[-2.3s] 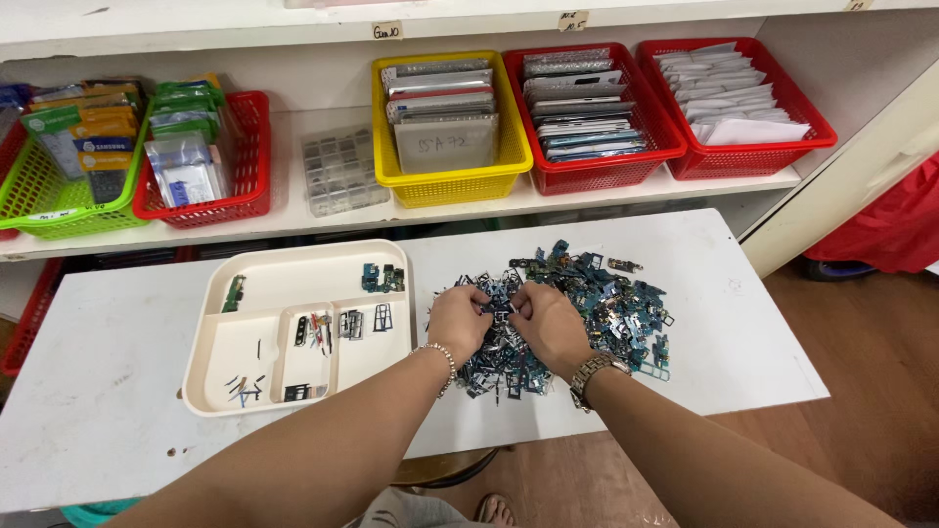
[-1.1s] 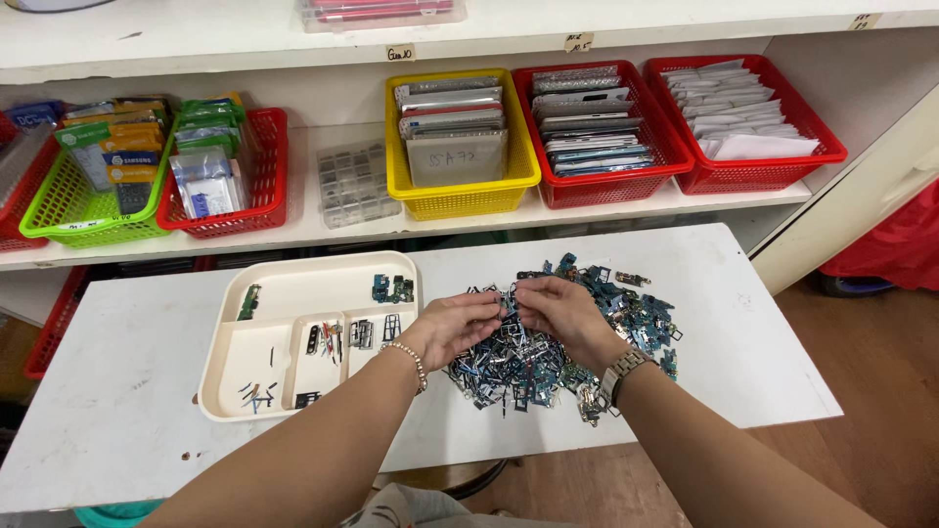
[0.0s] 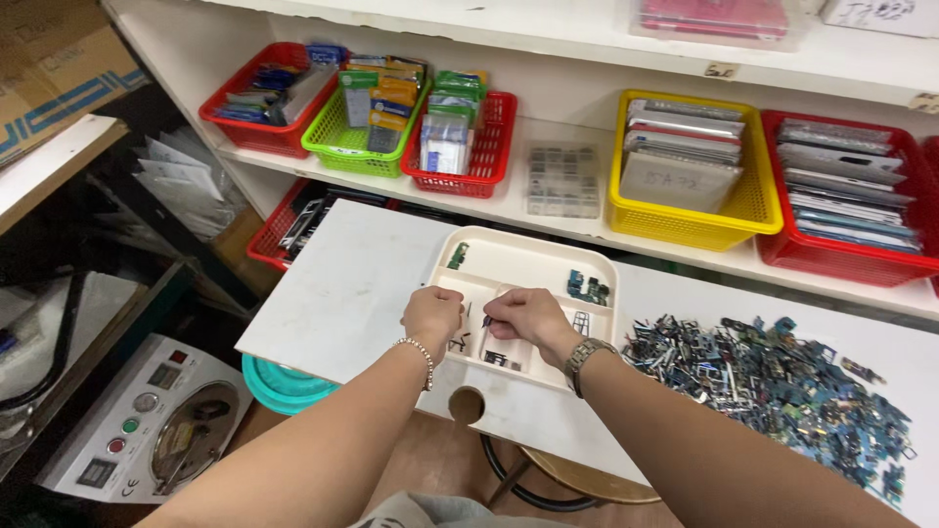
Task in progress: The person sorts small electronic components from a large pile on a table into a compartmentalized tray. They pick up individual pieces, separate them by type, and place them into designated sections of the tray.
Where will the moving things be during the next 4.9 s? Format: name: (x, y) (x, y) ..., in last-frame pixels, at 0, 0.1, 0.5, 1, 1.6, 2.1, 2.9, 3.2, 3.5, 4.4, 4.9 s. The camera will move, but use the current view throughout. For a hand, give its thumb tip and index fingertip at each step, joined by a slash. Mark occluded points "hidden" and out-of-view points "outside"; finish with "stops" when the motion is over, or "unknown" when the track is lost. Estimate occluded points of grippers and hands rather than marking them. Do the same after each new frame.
left hand: (455, 304)/(461, 300) (446, 308)/(449, 303) (438, 306)/(445, 303) (434, 305)/(444, 300) (571, 313)/(574, 323) (653, 374)/(650, 361) (651, 365)/(651, 356) (655, 361)/(654, 355) (662, 354)/(659, 350) (675, 362)/(669, 354) (682, 366)/(683, 366)
right hand: (490, 308)/(489, 313) (472, 314)/(473, 320) (471, 308)/(474, 311) (458, 320)/(455, 324) (606, 334)/(599, 332) (715, 387)/(709, 381) (693, 384)/(680, 378) (681, 368)/(671, 369) (691, 365)/(680, 355) (703, 365)/(694, 358) (718, 371)/(704, 357)

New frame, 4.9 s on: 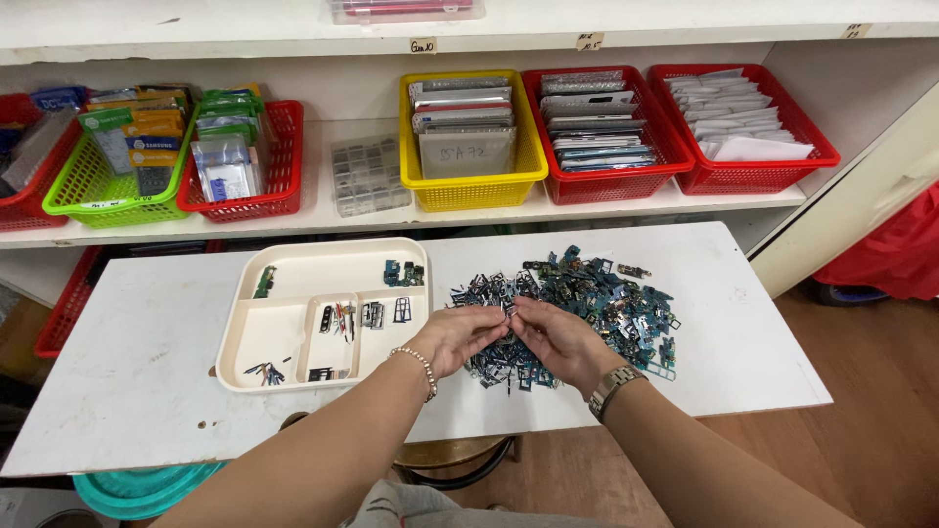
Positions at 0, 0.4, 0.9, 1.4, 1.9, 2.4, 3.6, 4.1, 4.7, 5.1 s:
small silver button strip: (509, 309) (498, 309) (351, 308) hidden hidden hidden hidden hidden hidden hidden
left hand: (497, 313)/(500, 314) (493, 318)/(491, 317) (338, 307)/(345, 313) (270, 326)/(277, 330) (319, 300)/(329, 304) (496, 311)/(502, 314) (531, 317)/(533, 315) (527, 310)/(528, 312) (508, 307)/(509, 301) (510, 308)/(510, 300)
right hand: (524, 308)/(516, 300) (505, 312)/(496, 307) (363, 302)/(359, 307) (297, 342)/(299, 348) (327, 307)/(335, 313) (542, 319)/(548, 313) (540, 304)/(536, 311) (535, 296)/(533, 307) (526, 292)/(523, 303) (526, 293)/(529, 304)

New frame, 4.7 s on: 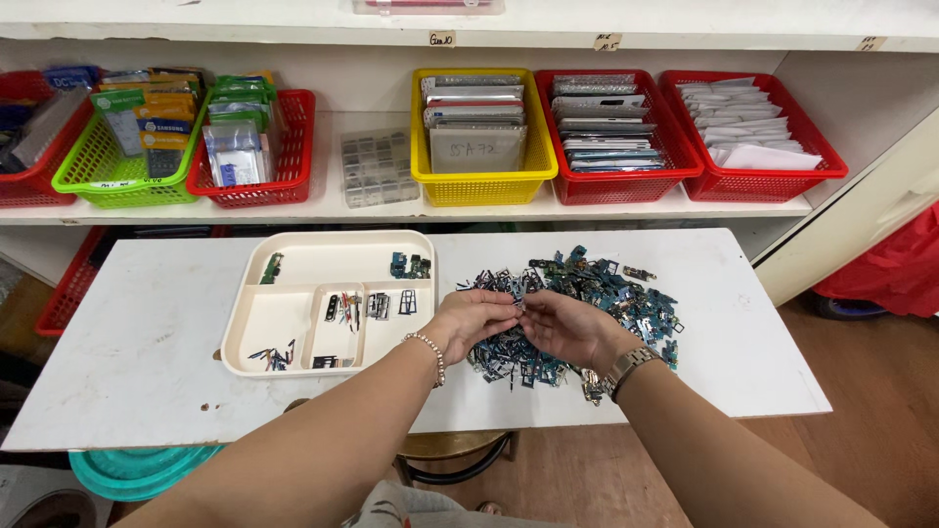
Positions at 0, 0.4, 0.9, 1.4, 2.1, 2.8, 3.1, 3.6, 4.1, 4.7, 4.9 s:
thin metallic strip: (519, 304) (521, 306) (523, 307) (417, 292) (338, 294) (343, 302) hidden hidden hidden hidden hidden
left hand: (511, 308)/(511, 302) (513, 310)/(513, 301) (514, 321)/(514, 311) (415, 306)/(414, 303) (334, 305)/(349, 306) (320, 301)/(335, 313) (378, 284)/(387, 296) (489, 304)/(493, 315) (500, 311)/(503, 320) (529, 321)/(527, 321) (531, 319)/(531, 317)
right hand: (529, 294)/(526, 305) (529, 295)/(532, 306) (535, 290)/(537, 298) (419, 300)/(421, 304) (342, 295)/(349, 304) (346, 297)/(347, 311) (390, 267)/(393, 287) (534, 312)/(535, 299) (536, 317)/(542, 309) (581, 308)/(591, 289) (582, 315)/(591, 297)

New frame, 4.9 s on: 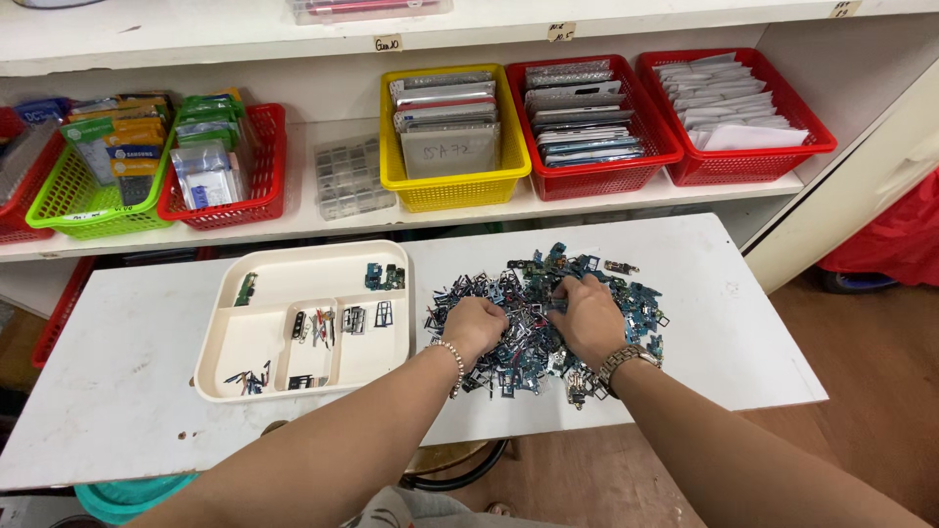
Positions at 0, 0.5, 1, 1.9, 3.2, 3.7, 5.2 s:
bunch of blue circuit boards: (374, 276) (374, 276) (374, 276) (346, 267) (347, 276) stops
small blue circuit board: hidden (545, 300) (475, 290) (356, 273) hidden hidden hidden
left hand: (503, 322)/(504, 320) (532, 303)/(535, 301) (528, 309)/(532, 313) (332, 278)/(328, 273) (324, 283)/(323, 272) (455, 285)/(461, 287) (546, 296)/(551, 296)
right hand: (552, 316)/(561, 297) (550, 293)/(551, 295) (568, 318)/(570, 323) (371, 278)/(365, 274) (362, 281)/(358, 275) (470, 297)/(473, 290) (584, 300)/(576, 303)

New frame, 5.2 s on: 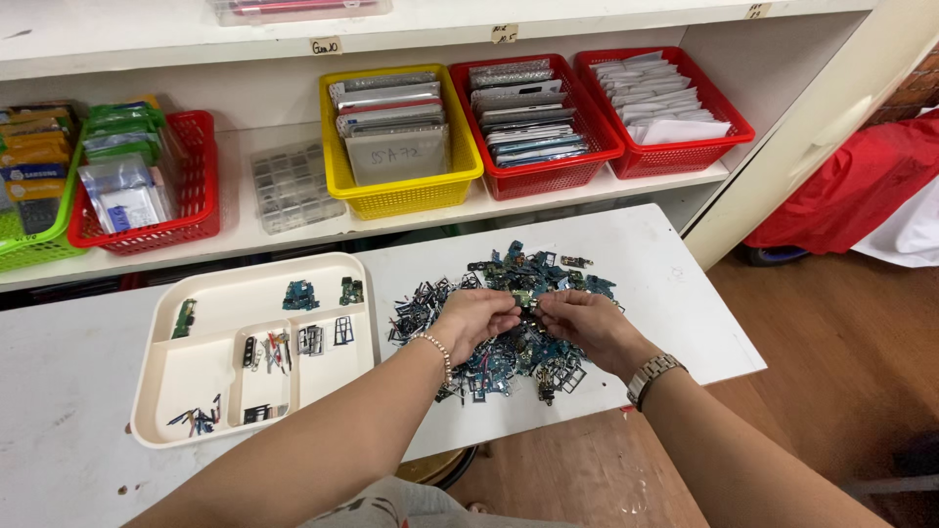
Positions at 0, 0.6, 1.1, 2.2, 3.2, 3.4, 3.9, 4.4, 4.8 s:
bunch of blue circuit boards: (299, 295) (299, 295) hidden (294, 289) (289, 290) (287, 293) (280, 297) (273, 301) (273, 301)
small green circuit board: (524, 301) (355, 287) (328, 289) stops
left hand: (510, 300)/(515, 300) (359, 292)/(357, 293) (330, 290)/(319, 291) (291, 292)/(287, 297) (273, 299)/(273, 296) (275, 304)/(271, 293) (304, 295)/(303, 285) (411, 290)/(414, 289) (420, 331)/(420, 324)
right hand: (548, 302)/(541, 306) (361, 305)/(376, 292) (349, 296)/(347, 295) (344, 296)/(340, 294) (301, 298)/(315, 292) (296, 298)/(300, 296) (337, 300)/(337, 292) (464, 287)/(470, 290) (467, 333)/(472, 317)

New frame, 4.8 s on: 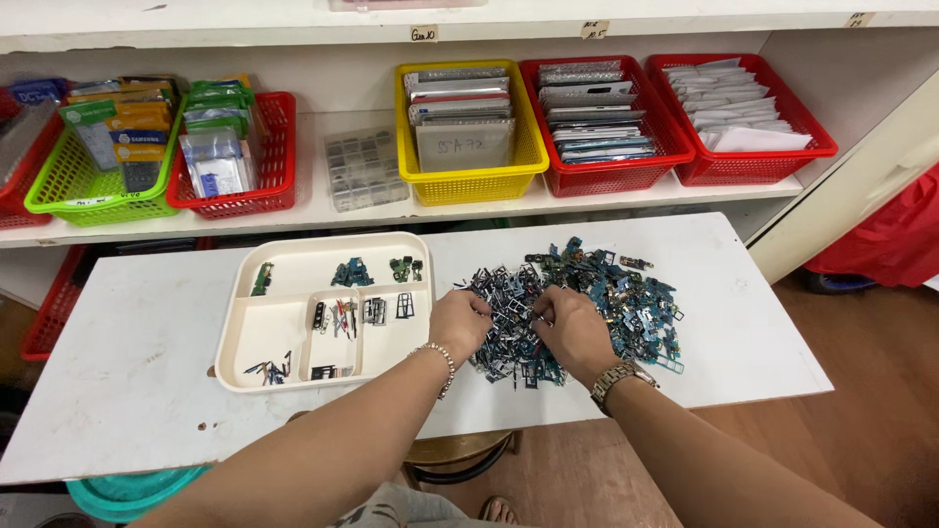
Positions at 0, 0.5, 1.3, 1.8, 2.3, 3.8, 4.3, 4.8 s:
left hand: (486, 320)/(485, 313) (471, 319)/(469, 319) (521, 302)/(519, 309) (522, 307)/(523, 305) (451, 303)/(450, 316) (432, 294)/(438, 299) (511, 302)/(511, 309) (516, 309)/(515, 314)
right hand: (536, 326)/(541, 311) (539, 319)/(543, 310) (536, 310)/(532, 301) (555, 286)/(551, 291) (456, 287)/(454, 286) (447, 283)/(439, 284) (552, 332)/(564, 319) (548, 339)/(565, 317)

